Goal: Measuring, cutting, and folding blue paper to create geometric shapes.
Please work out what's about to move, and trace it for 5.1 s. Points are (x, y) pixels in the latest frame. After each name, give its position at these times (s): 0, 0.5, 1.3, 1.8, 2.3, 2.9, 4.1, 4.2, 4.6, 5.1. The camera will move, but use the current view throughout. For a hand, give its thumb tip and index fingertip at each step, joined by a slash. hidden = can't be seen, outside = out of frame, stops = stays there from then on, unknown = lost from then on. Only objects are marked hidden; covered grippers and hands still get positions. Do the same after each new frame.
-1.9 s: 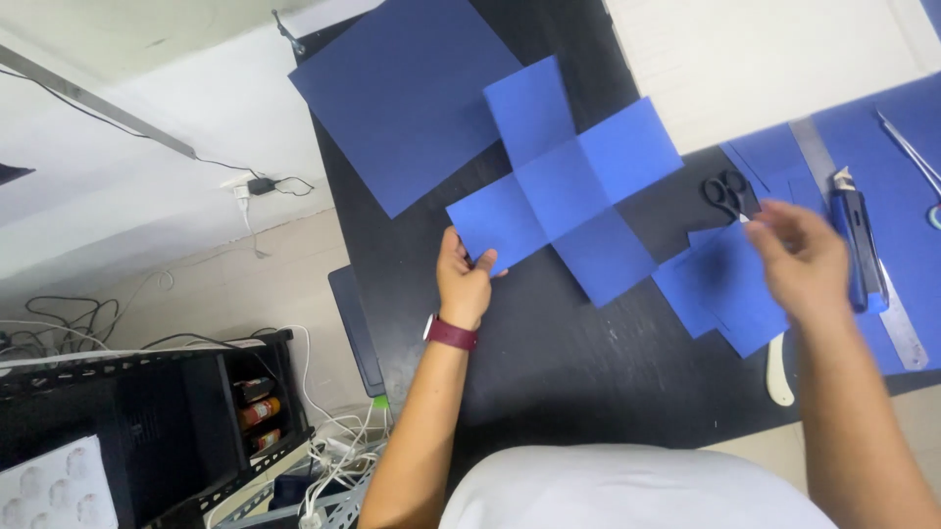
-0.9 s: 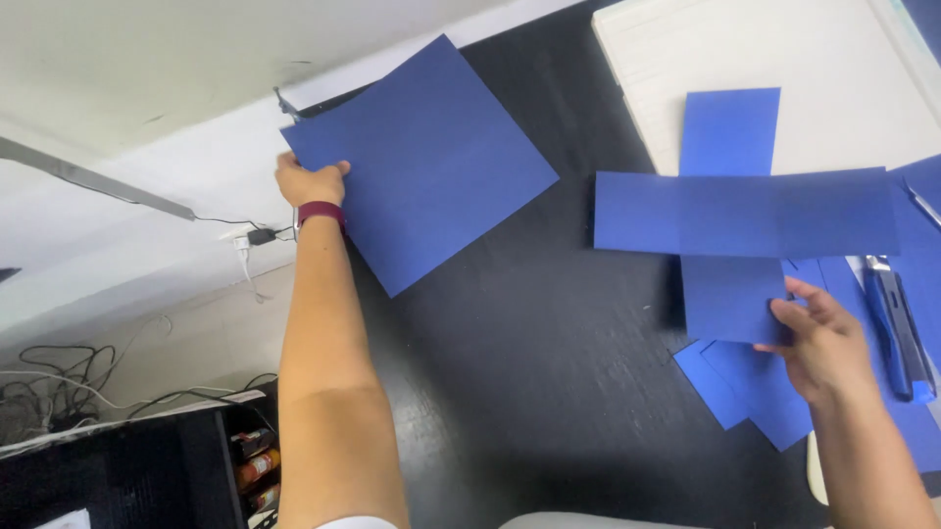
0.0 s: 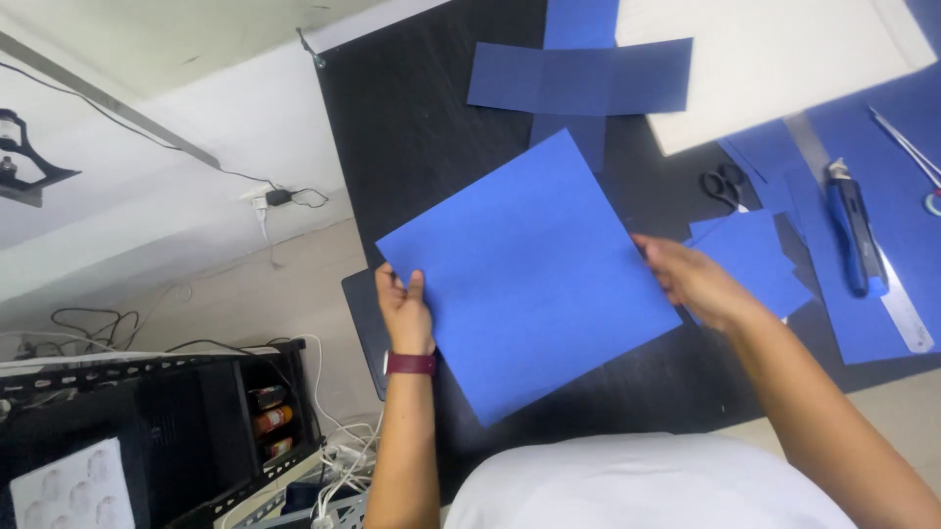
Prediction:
cross-shaped blue paper cutout: (576, 81) (576, 81) (576, 81) (576, 81) (576, 81) (576, 81) (576, 81) (576, 81) (562, 96) (464, 129)
large square blue paper sheet: (526, 272) (527, 293) (512, 275) (497, 262) (497, 253) (499, 258) (511, 284) (504, 289) stops
white bone folder: (774, 350) (774, 350) (774, 350) (774, 350) (774, 350) (774, 350) (878, 333) (882, 300) (621, 174) (541, 187)
left hand: (413, 271)/(400, 260) (589, 412)/(557, 321) (553, 335)/(554, 317) (491, 268)/(499, 235) (523, 323)/(512, 258) (526, 331)/(496, 249) (573, 315)/(553, 263) (578, 323)/(553, 267) stops
right hand: (655, 247)/(645, 241) (631, 306)/(625, 263) (672, 280)/(670, 272) (534, 326)/(515, 278) (524, 333)/(508, 272) (541, 307)/(541, 258) (881, 344)/(880, 334) (868, 309)/(884, 319) (588, 150)/(610, 156) (510, 190)/(518, 160)

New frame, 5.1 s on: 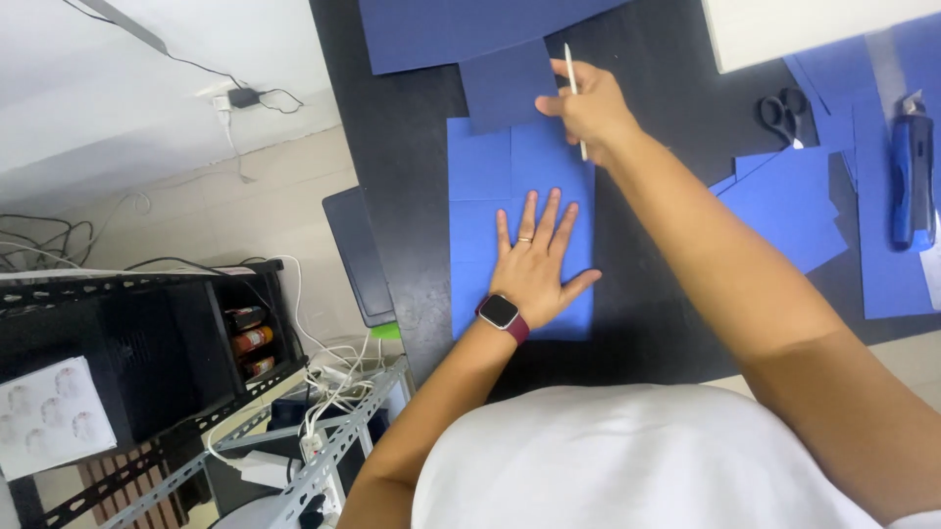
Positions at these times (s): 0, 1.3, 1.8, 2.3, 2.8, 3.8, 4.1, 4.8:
large square blue paper sheet: (520, 228) (520, 228) (520, 228) (520, 228) (520, 228) (525, 218) (565, 242) (603, 266)
white bone folder: (576, 101) (624, 122) (629, 152) (606, 276) (613, 316) (665, 296) (752, 287) (752, 287)
left hand: (599, 272)/(573, 205) (600, 271)/(571, 203) (567, 247)/(572, 200) (571, 244)/(572, 198) (579, 246)/(572, 198) (543, 236)/(483, 194) (648, 329)/(655, 264) (557, 342)/(589, 294)
right hand: (538, 103)/(548, 65) (603, 120)/(599, 108) (591, 155)/(586, 131) (601, 283)/(598, 272) (613, 323)/(603, 309) (673, 319)/(667, 316) (659, 275)/(665, 247) (703, 170)/(674, 171)

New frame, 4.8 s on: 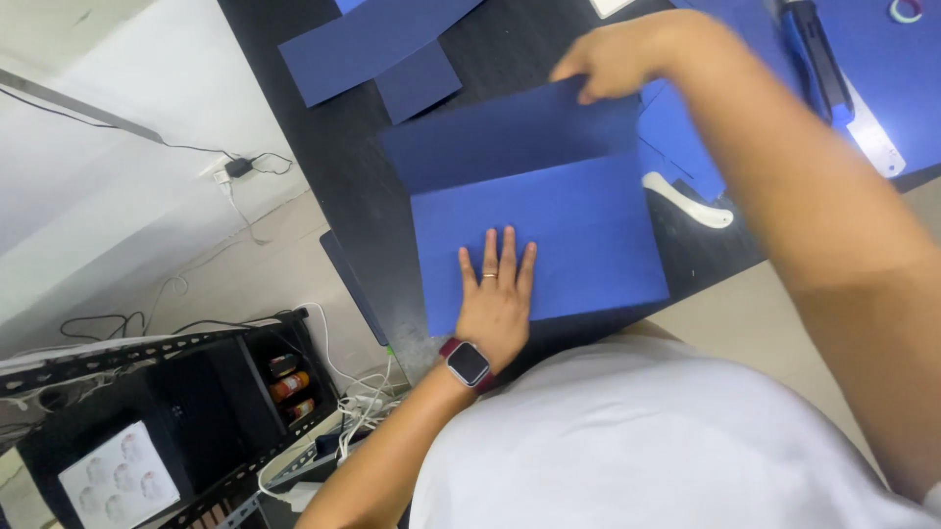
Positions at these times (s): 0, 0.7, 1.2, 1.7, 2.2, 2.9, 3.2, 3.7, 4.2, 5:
large square blue paper sheet: (529, 213) (501, 180) (480, 175) (484, 176) (482, 183) (487, 190) (490, 193) (490, 193) (490, 193) (499, 200)
white bone folder: (687, 204) (687, 204) (687, 204) (687, 204) (687, 204) (673, 177) (587, 182) (575, 142) (594, 82) (571, 159)
left hand: (515, 298)/(532, 245) (523, 232)/(531, 210) (489, 209)/(504, 174) (517, 260)/(511, 184) (522, 245)/(502, 173) (561, 224)/(544, 174) (561, 222)/(545, 172) (561, 222)/(542, 172) (560, 224)/(540, 170) (539, 214)/(510, 173)
right hand: (586, 101)/(568, 111) (579, 227)/(565, 209) (531, 254)/(507, 201) (528, 259)/(509, 196) (568, 213)/(560, 169) (683, 194)/(680, 177) (567, 188)/(578, 184) (556, 155)/(573, 146) (576, 92)/(593, 88) (576, 172)/(569, 166)

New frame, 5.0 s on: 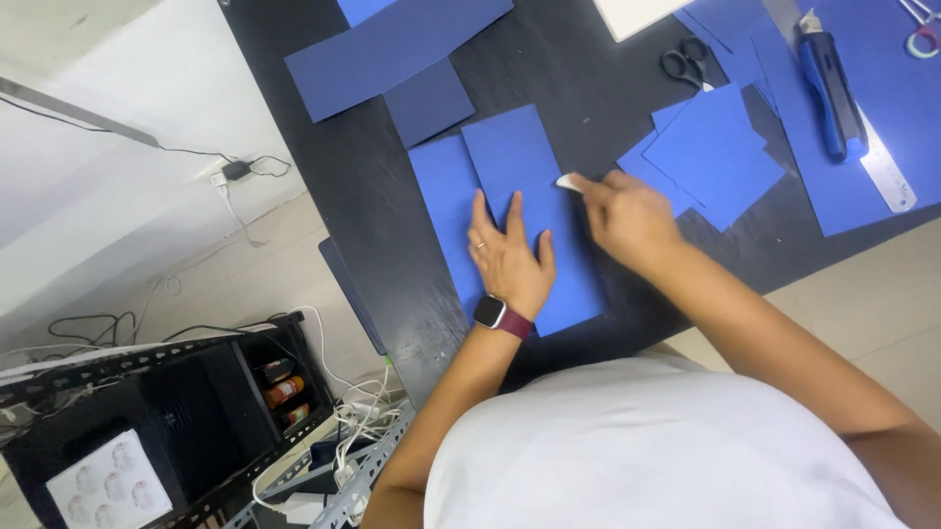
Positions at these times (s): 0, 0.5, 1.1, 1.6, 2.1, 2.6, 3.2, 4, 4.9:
large square blue paper sheet: (507, 223) (507, 221) (507, 221) (507, 221) (507, 221) (507, 221) (507, 218) (559, 202) (559, 205)
white bone folder: (584, 187) (576, 204) (611, 285) (629, 323) (601, 245) (559, 131) (630, 107) stops
left hand: (548, 239)/(520, 197) (555, 238)/(544, 194) (570, 238)/(544, 190) (571, 239)/(545, 189) (557, 235)/(536, 193) (552, 236)/(535, 193) (533, 228)/(497, 188) (575, 317)/(578, 257) (549, 222)/(563, 204)
right hand: (588, 199)/(580, 192) (580, 216)/(568, 200) (614, 301)/(608, 288) (629, 340)/(625, 329) (602, 266)/(593, 251) (558, 144)/(550, 130) (570, 202)/(579, 163) (670, 206)/(669, 168) (590, 284)/(573, 241)

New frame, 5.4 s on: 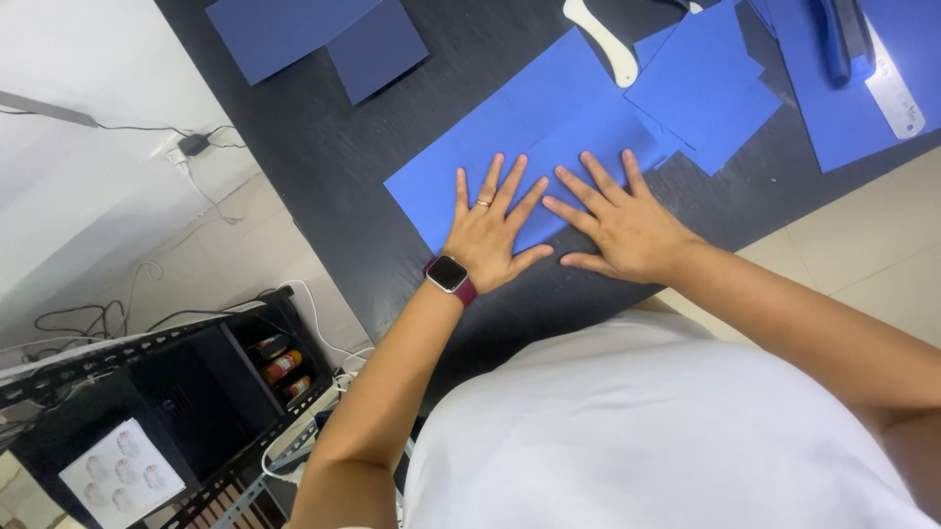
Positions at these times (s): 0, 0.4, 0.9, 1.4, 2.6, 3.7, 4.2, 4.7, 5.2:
large square blue paper sheet: (537, 154) (536, 155) (486, 188) (475, 193) (468, 192) stops
white bone folder: (604, 40) (604, 40) (599, 28) (559, 95) (528, 112) (561, 207) (583, 281) (577, 256) (525, 102)
left hand: (553, 249)/(546, 181) (556, 246)/(550, 181) (518, 216)/(491, 190) (532, 205)/(520, 161) (565, 223)/(514, 134) (537, 180)/(510, 127) (545, 179)/(511, 124) (527, 177)/(513, 128) (519, 183)/(513, 141)
right hand: (564, 264)/(546, 201) (562, 271)/(546, 200) (596, 47)/outside (588, 122)/(553, 78) (534, 131)/(524, 108) (571, 226)/(553, 194) (595, 303)/(576, 267) (586, 274)/(571, 248) (531, 116)/(519, 95)

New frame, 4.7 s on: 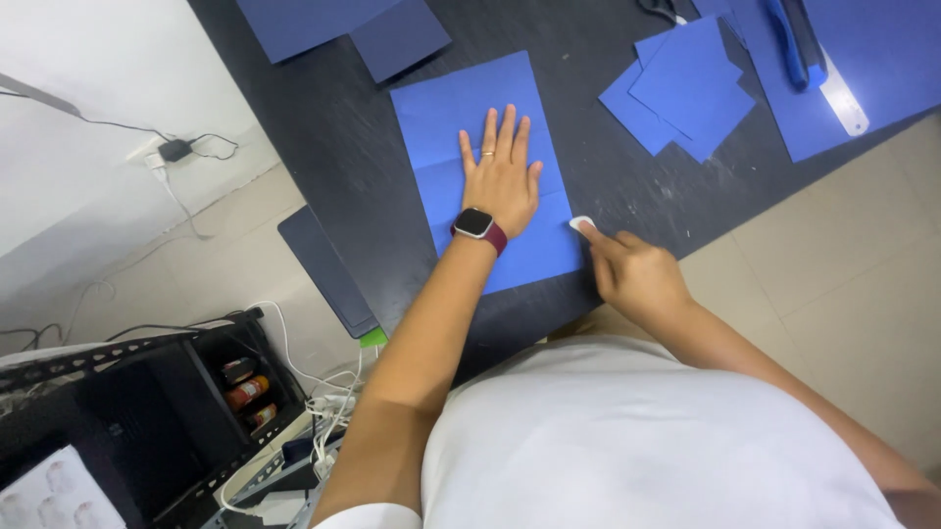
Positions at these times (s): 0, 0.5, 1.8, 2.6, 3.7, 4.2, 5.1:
large square blue paper sheet: (488, 176) (488, 176) (554, 165) (519, 158) (496, 188) stops
white bone folder: (591, 232) (540, 95) (726, 93) (726, 93) (726, 93) (726, 93) (761, 76)
left hand: (539, 165)/(526, 121) (532, 171)/(526, 133) (494, 225)/(520, 236) (545, 213)/(540, 156) (540, 147)/(523, 97) (540, 150)/(518, 99) (540, 127)/(497, 79)
right hand: (599, 251)/(583, 228) (543, 111)/(530, 93) (684, 147)/(646, 99) (631, 165)/(629, 128) (530, 269)/(513, 209) (539, 277)/(514, 217) (766, 88)/(756, 65)

